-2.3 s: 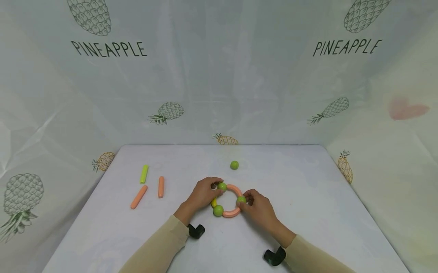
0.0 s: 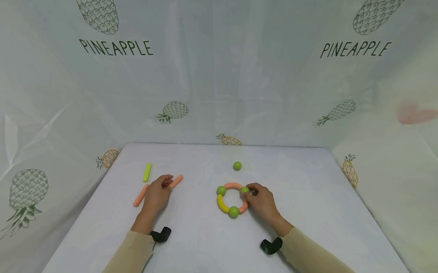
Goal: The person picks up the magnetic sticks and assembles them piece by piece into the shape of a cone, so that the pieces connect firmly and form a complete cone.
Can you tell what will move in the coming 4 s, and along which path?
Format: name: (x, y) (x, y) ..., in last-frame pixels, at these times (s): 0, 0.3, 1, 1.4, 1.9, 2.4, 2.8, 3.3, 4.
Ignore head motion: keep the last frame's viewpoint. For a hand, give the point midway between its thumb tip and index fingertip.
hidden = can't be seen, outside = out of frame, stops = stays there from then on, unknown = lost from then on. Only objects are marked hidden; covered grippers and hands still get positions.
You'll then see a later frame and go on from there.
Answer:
straight pink magnetic stick: (174, 183) (178, 183) (178, 183) (181, 178) (206, 176) (219, 179) (221, 180) (223, 178) (226, 173)
left hand: (170, 184) (174, 183) (175, 187) (179, 180) (205, 180) (219, 183) (222, 186) (223, 186) (224, 181)

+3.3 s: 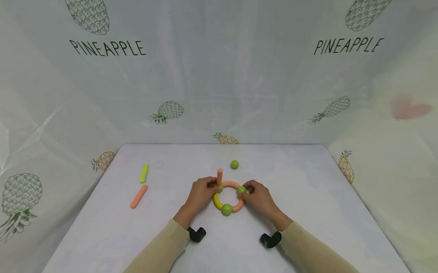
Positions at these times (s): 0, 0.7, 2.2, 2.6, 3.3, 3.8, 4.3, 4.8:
straight pink magnetic stick: (220, 177) (222, 172) (230, 172) stops
straight pink magnetic stick: (139, 196) (139, 196) (139, 196) (139, 196) (139, 195) (145, 194) (146, 193) (163, 184)
left hand: (221, 186) (222, 180) (183, 181) (149, 186) (137, 198) (141, 197) (141, 197) (161, 188)
right hand: (243, 194) (242, 195) (239, 200) stops

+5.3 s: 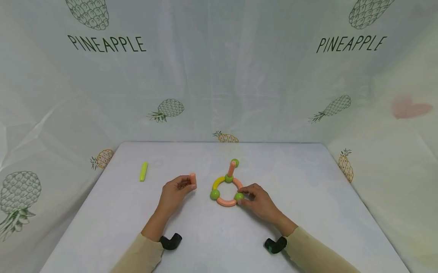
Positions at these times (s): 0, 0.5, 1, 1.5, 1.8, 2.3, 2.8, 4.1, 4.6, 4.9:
straight pink magnetic stick: (231, 170) (232, 170) (231, 170) (234, 172) (234, 171) (236, 171) (239, 175) (242, 177) stops
straight pink magnetic stick: (193, 180) (212, 183) (216, 185) (215, 184) (216, 184) (216, 183) (216, 177) (219, 175) stops
left hand: (194, 185) (214, 186) (217, 190) (217, 192) (217, 192) (216, 192) (214, 186) (170, 170) (145, 168) (141, 171)
right hand: (239, 200) (239, 200) (239, 200) (238, 202) (242, 185) (235, 179) (238, 184) (241, 186) stops

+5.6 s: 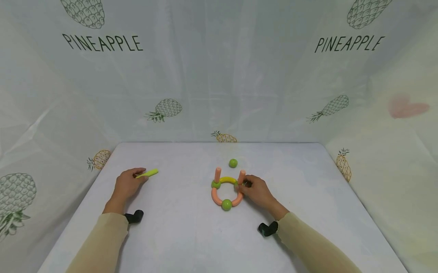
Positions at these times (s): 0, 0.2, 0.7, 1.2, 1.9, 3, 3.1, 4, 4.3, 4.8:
straight pink magnetic stick: (241, 177) (241, 177) (241, 178) (241, 179) (239, 180) (241, 181) (242, 182) (237, 187) stops
straight lime green magnetic stick: (147, 174) (147, 174) (147, 174) (157, 169) (199, 182) (221, 192) (219, 194) (212, 190) stops
left hand: (143, 175) (142, 176) (143, 177) (154, 174) (200, 188) (223, 203) (221, 204) (214, 200) (213, 196) (213, 196)
right hand: (239, 187) (240, 187) (240, 187) (240, 187) (239, 188) (240, 190) (240, 191) (236, 197) (235, 197) (243, 188)

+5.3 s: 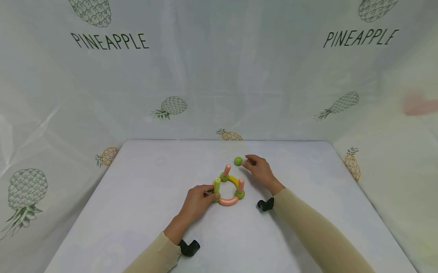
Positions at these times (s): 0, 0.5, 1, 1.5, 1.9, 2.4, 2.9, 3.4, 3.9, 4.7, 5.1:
green magnetic ball: (238, 161) (236, 161) (240, 160) (243, 159) (240, 158) (231, 163) (230, 165) (227, 169) stops
left hand: (218, 194) (219, 194) (219, 194) (218, 194) (219, 194) (220, 194) (220, 192) (222, 191) (222, 191) (220, 179) (228, 172)
right hand: (246, 161) (238, 161) (241, 161) (244, 160) (239, 160) (231, 165) (229, 167) (227, 170) (226, 173) (240, 179) (239, 187)

